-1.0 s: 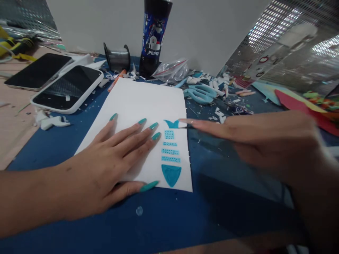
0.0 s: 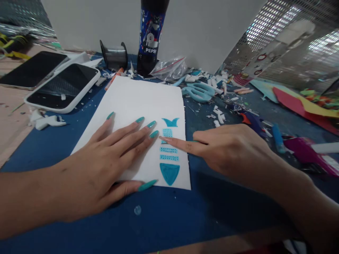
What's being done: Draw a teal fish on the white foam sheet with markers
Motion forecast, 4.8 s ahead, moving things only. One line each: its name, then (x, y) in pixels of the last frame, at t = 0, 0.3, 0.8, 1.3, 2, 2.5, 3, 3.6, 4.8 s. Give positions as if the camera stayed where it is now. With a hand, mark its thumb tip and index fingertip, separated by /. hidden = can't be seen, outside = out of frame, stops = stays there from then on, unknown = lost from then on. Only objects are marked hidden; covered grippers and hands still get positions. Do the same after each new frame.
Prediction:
right hand: (199, 138)/(164, 135) (199, 138)/(163, 137) (200, 140)/(164, 137) (204, 142)/(173, 137) (206, 136)/(166, 133) (205, 139)/(166, 135) (198, 139)/(162, 136) (208, 141)/(166, 137) (201, 138)/(163, 134)

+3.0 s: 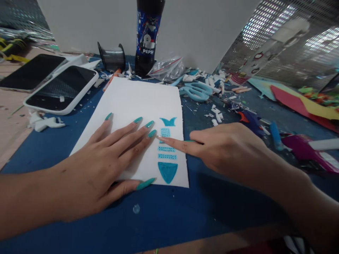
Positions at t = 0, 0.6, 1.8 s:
right hand: (196, 138)/(160, 136) (206, 140)/(164, 136) (199, 137)/(161, 133)

